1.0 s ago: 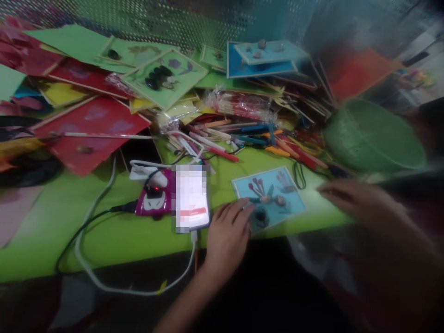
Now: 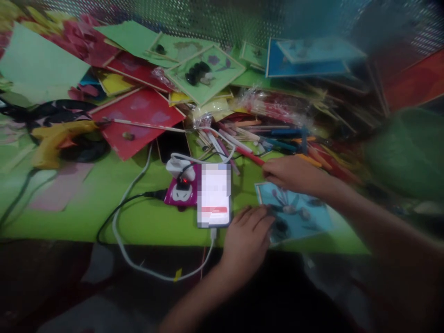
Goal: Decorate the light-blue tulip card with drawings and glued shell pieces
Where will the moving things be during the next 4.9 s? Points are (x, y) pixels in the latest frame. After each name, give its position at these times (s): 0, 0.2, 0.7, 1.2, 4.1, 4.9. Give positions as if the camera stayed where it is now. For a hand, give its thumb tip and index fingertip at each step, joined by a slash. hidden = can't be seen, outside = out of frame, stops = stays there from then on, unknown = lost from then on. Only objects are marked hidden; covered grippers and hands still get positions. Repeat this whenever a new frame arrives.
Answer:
left hand: (267, 227)/(275, 220) (269, 227)/(275, 220) (271, 229)/(275, 220) (271, 230)/(275, 221) (259, 210)/(268, 194) (262, 209)/(270, 195)
right hand: (268, 175)/(268, 180) (268, 173)/(269, 177) (263, 175)/(264, 178) (272, 174)/(272, 178) (347, 226)/(337, 220) (341, 225)/(334, 218)

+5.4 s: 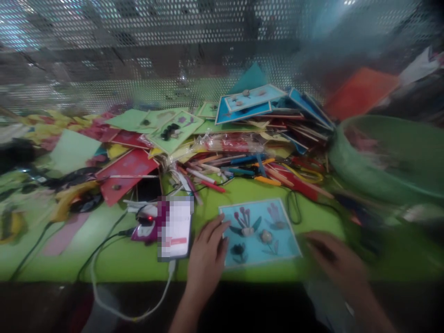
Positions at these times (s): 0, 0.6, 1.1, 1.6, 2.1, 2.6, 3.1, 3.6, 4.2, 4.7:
small clear marker cap: hidden hidden hidden hidden hidden (242, 200) (242, 209) (238, 209) (226, 205) (222, 205)
left hand: (222, 237)/(230, 223) (222, 238)/(231, 224) (223, 239)/(231, 224) (226, 241)/(231, 226) (228, 242)/(231, 226) (228, 217)/(226, 198) (244, 213)/(241, 206) (239, 212)/(235, 201) (229, 207)/(232, 200) (224, 205)/(224, 203)
right hand: (310, 245)/(304, 239) (311, 244)/(304, 239) (314, 237)/(307, 233) (238, 178)/(234, 180) (232, 176)/(231, 177) (242, 202)/(242, 197) (247, 210)/(247, 206) (242, 214)/(243, 213) (261, 168)/(266, 168) (259, 172)/(263, 167)

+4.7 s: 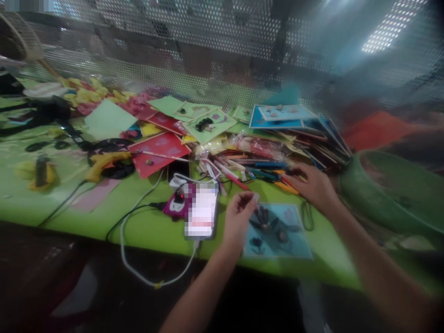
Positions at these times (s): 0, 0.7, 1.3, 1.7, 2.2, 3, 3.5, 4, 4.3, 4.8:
blue marker: (293, 171) (294, 202) (290, 207) (287, 211) (269, 168) stops
small clear marker cap: (255, 197) (264, 202) (268, 207) (268, 208) hidden hidden hidden hidden hidden hidden
left hand: (259, 197)/(254, 197) (265, 203)/(261, 199) (270, 207)/(267, 203) (271, 208)/(268, 207) (255, 199)/(251, 195) (252, 199)/(249, 195) (252, 209)/(255, 205) (249, 205)/(250, 203) (245, 201)/(248, 204) (267, 195)/(268, 191)
right hand: (285, 177)/(288, 174) (295, 206)/(290, 201) (291, 209)/(286, 206) (289, 212)/(285, 211) (260, 176)/(256, 176) (315, 204)/(311, 201) (319, 207)/(318, 203) (327, 210)/(324, 203) (309, 213)/(301, 208) (311, 213)/(306, 212)

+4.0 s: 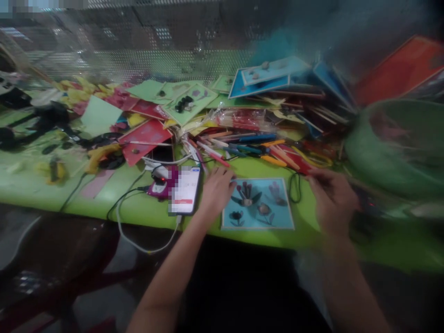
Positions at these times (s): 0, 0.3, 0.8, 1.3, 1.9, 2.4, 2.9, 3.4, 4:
orange-handled cutting pliers: (280, 154) (280, 154) (280, 154) (281, 154) (283, 152) (282, 138) (304, 132) (316, 158) (282, 129)
left hand: (233, 182)/(234, 180) (228, 179)/(231, 181) (248, 170)/(250, 166) (268, 160)/(273, 160) (276, 161)/(280, 159) (278, 133)/(275, 136) (307, 120)/(304, 121) (329, 140)/(311, 144) (287, 116)/(285, 116)
right hand: (311, 180)/(309, 173) (294, 185)/(287, 180) (297, 185)/(293, 184) (296, 189)/(290, 189) (295, 191)/(288, 191) (295, 190)/(288, 191) (297, 188)/(291, 186) (308, 180)/(314, 169) (321, 180)/(315, 181)

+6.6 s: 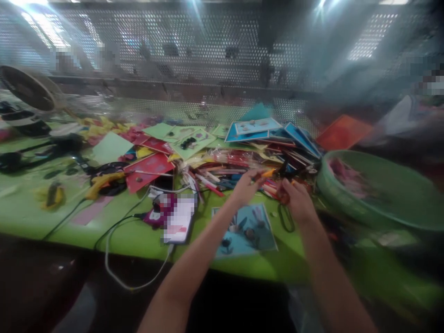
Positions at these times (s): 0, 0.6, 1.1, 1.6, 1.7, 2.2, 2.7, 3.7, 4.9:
orange-handled cutting pliers: (276, 182) (275, 183) (269, 182) (269, 177) (271, 179) (275, 179) (278, 184) (290, 178) hidden
left hand: (268, 178)/(267, 175) (262, 184)/(255, 190) (261, 182)/(254, 188) (261, 180)/(260, 186) (263, 182)/(263, 188) (263, 189)/(261, 185) (256, 183)/(258, 180) (244, 172)/(243, 171) (265, 190)/(266, 191)
right hand: (283, 179)/(279, 193) (289, 179)/(293, 175) (314, 179)/(311, 183) unknown

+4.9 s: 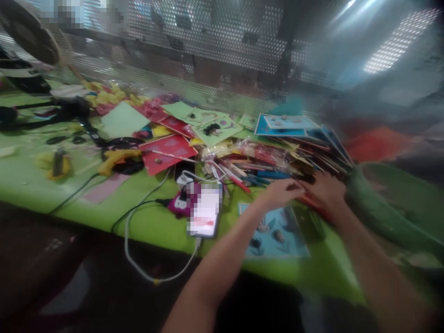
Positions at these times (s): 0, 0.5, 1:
orange-handled cutting pliers: hidden (312, 184) (321, 192)
left hand: (302, 192)/(302, 194) (289, 184)/(287, 190) (263, 205)/(266, 202)

